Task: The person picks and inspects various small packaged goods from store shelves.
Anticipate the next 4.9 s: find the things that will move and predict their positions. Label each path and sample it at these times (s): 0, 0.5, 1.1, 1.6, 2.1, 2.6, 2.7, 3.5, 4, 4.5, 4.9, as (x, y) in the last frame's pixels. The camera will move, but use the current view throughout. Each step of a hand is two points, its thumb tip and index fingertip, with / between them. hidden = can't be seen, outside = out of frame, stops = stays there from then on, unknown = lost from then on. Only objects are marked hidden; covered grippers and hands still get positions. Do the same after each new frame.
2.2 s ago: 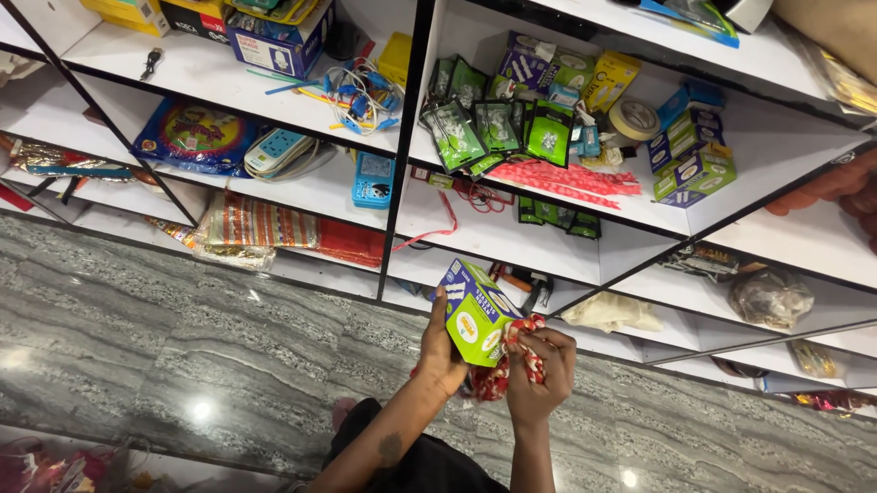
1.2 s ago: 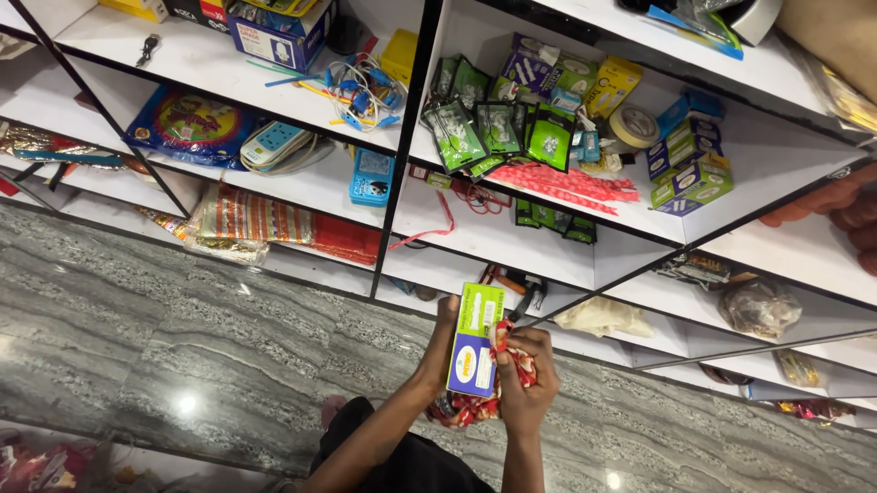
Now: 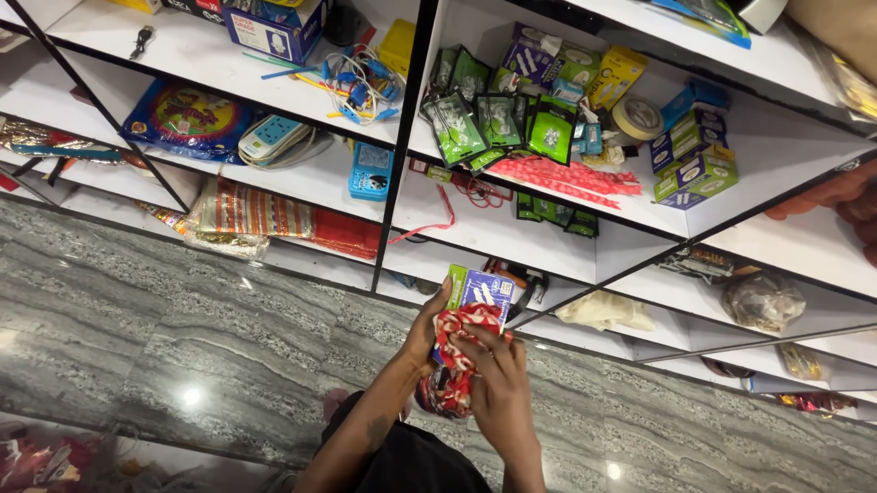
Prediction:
green and blue cardboard box: (474, 299) (467, 294) (468, 314) (463, 334) (461, 319) (475, 327) (482, 331) (488, 344) (482, 342) stops
red and white patterned cloth: (456, 353) (465, 356) (477, 367) (495, 329) (483, 354) (483, 377) (491, 377) (505, 392) stops
left hand: (447, 283)/(486, 304) (438, 273)/(472, 280) (447, 286)/(471, 289) (456, 297)/(480, 301) (434, 286)/(460, 288) (466, 321)/(472, 287) (481, 343)/(481, 288) (489, 390)/(498, 321) stops
right hand: (492, 369)/(466, 337) (494, 367)/(462, 339) (508, 359)/(481, 328) (505, 350)/(495, 311) (500, 368)/(487, 328) (512, 366)/(503, 339) (516, 365)/(519, 333) (544, 367)/(532, 340) (543, 376)/(530, 350) (540, 381)/(521, 362) (535, 382)/(520, 362)

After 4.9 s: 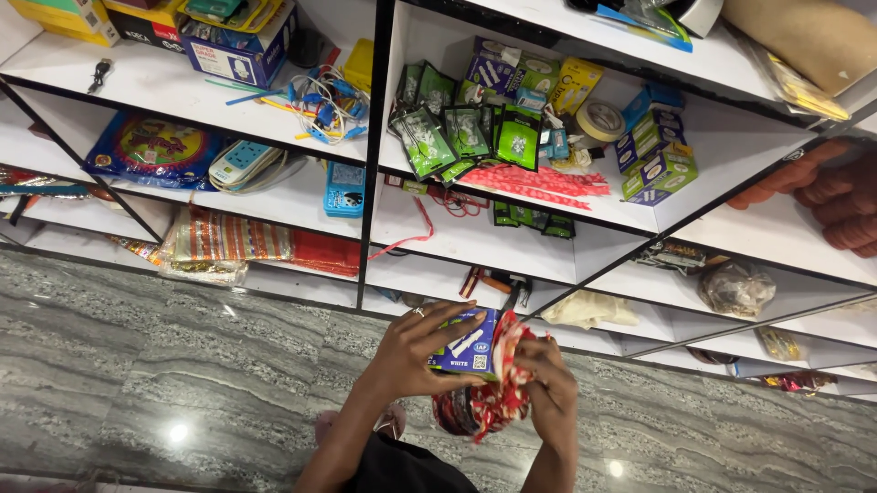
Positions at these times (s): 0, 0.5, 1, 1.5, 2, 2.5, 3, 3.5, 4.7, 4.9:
green and blue cardboard box: (467, 342) (478, 349) (464, 339) (466, 340) (466, 337) (448, 308) (431, 304) (422, 303) (495, 329) (503, 339)
red and white patterned cloth: (499, 386) (530, 349) (489, 376) (488, 393) (489, 389) (450, 383) (453, 373) (462, 373) (474, 405) (480, 400)
left hand: (477, 387)/(481, 317) (482, 391)/(488, 322) (476, 379)/(473, 313) (473, 386)/(474, 316) (472, 380)/(470, 313) (428, 312)/(437, 288) (387, 289)/(437, 278) (389, 282)/(447, 276) (472, 353)/(474, 295) (472, 357)/(475, 307)
right hand: (525, 380)/(509, 361) (542, 354)/(543, 319) (526, 368)/(509, 342) (532, 383)/(504, 357) (529, 388)/(501, 366) (488, 381)/(462, 373) (477, 381)/(457, 370) (497, 362)/(483, 348) (514, 361)/(498, 335) (523, 366)/(523, 333)

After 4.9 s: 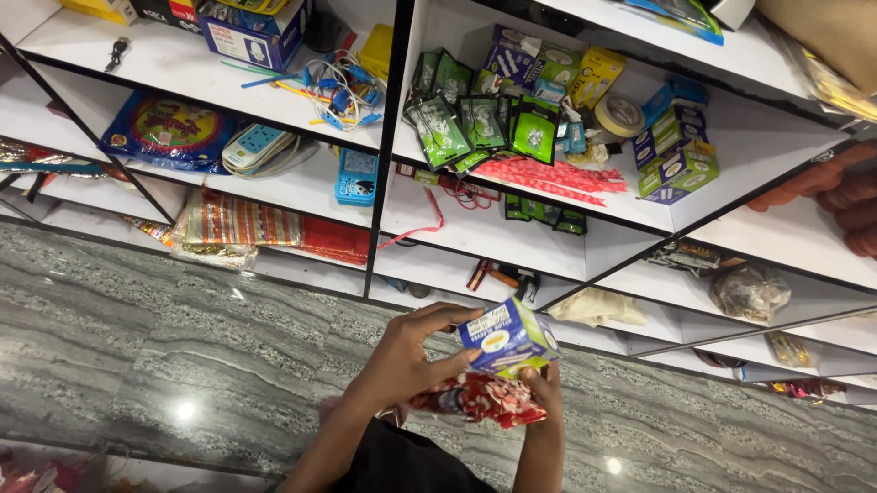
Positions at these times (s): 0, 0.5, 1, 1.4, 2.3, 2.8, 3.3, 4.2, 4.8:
green and blue cardboard box: (507, 340) (493, 380) (494, 363) (499, 356) (491, 331) (465, 329) (455, 336) (470, 320) (498, 337)
red and white patterned cloth: (482, 400) (521, 424) (491, 418) (506, 412) (487, 400) (497, 412) (489, 368) (479, 395) (516, 380)
left hand: (475, 359)/(479, 308) (475, 434)/(522, 367) (502, 396)/(493, 339) (492, 387)/(503, 327) (480, 366)/(471, 287) (422, 298)/(440, 289) (425, 300)/(449, 299) (439, 315)/(443, 281) (470, 377)/(491, 331)
right hand: (527, 367)/(527, 333) (529, 369)/(502, 349) (536, 357)/(502, 354) (541, 335)/(497, 330) (539, 337)/(496, 334) (543, 366)/(530, 341) (490, 370)/(511, 355) (502, 383)/(507, 370) (540, 348)/(546, 340)

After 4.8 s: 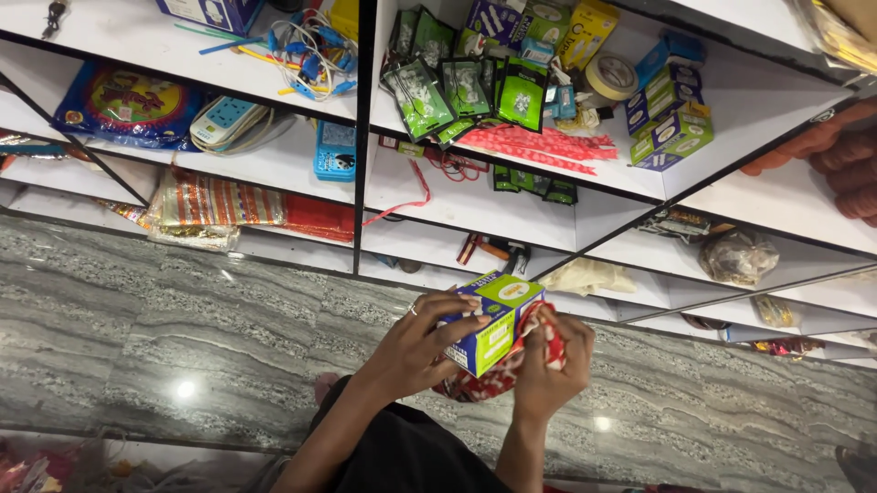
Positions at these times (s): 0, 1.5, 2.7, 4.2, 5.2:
green and blue cardboard box: (489, 322) (486, 316) (489, 320) (460, 285) (480, 302)
red and white patterned cloth: (510, 363) (501, 369) (507, 350) (457, 361) (467, 361)
left hand: (462, 362)/(482, 317) (462, 362)/(476, 332) (488, 357)/(464, 302) (447, 312)/(416, 269) (472, 359)/(449, 262)
right hand: (534, 329)/(540, 321) (531, 332)/(538, 323) (535, 323)/(540, 318) (481, 330)/(482, 319) (481, 339)/(472, 332)

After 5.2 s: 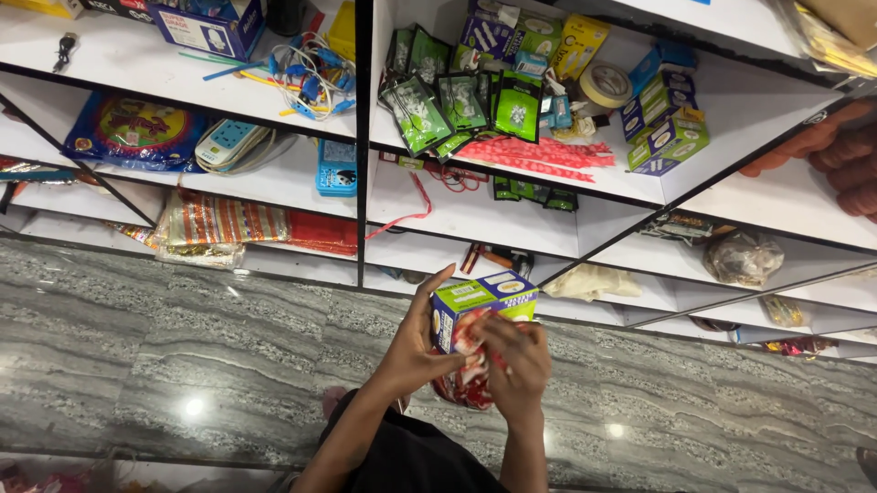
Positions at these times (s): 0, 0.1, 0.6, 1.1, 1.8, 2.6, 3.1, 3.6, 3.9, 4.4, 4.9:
green and blue cardboard box: (480, 304) (473, 308) (460, 294) (482, 336) (484, 305) (479, 316) (474, 323) (490, 334) (492, 339) (456, 324) (451, 349)
red and white patterned cloth: (469, 363) (482, 356) (469, 365) (504, 377) (470, 373) (488, 365) (490, 369) (484, 393) (499, 387) (492, 374) (488, 360)
left hand: (473, 360)/(449, 267) (472, 355)/(446, 268) (453, 341)/(423, 269) (453, 363)/(467, 321) (465, 357)/(479, 313) (443, 352)/(474, 319) (458, 357)/(467, 324) (469, 370)/(465, 301) (483, 398)/(445, 276) (459, 352)/(438, 269) (447, 317)/(468, 296)
right hand: (481, 341)/(473, 334) (505, 325)/(504, 313) (505, 330)/(502, 316) (546, 346)/(551, 328) (479, 353)/(483, 342) (509, 327)/(514, 312) (522, 328)/(524, 317) (541, 337)/(524, 304) (542, 342)/(541, 309) (507, 345)/(502, 329) (491, 329)/(505, 312)

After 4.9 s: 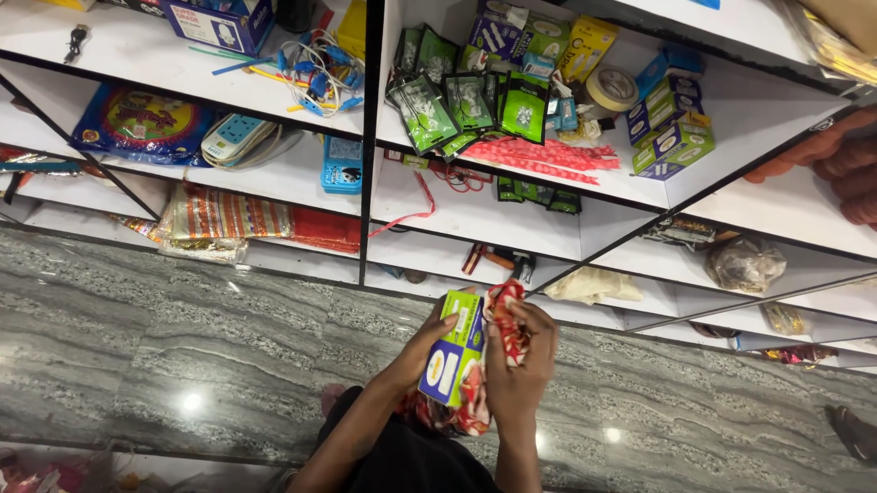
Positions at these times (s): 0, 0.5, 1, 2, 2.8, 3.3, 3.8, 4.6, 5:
green and blue cardboard box: (454, 348) (444, 330) (458, 326) (460, 339) (463, 315) (466, 312) (467, 312) (458, 320) (458, 309)
red and white patterned cloth: (491, 359) (470, 346) (477, 363) (491, 359) (464, 378) (464, 374) (454, 373) (473, 371) (463, 372)
left hand: (450, 316)/(471, 295) (436, 300)/(457, 290) (449, 322)/(467, 303) (439, 317)/(467, 312) (430, 304)/(463, 304) (429, 300)/(463, 298) (424, 294)/(459, 297) (427, 299)/(454, 300) (419, 294)/(446, 291)
right hand: (494, 328)/(509, 311) (452, 402)/(461, 323) (492, 342)/(495, 308) (501, 357)/(488, 323) (490, 386)/(463, 354) (499, 375)/(479, 339) (479, 378)/(458, 347) (501, 346)/(494, 308) (484, 366)/(463, 339)

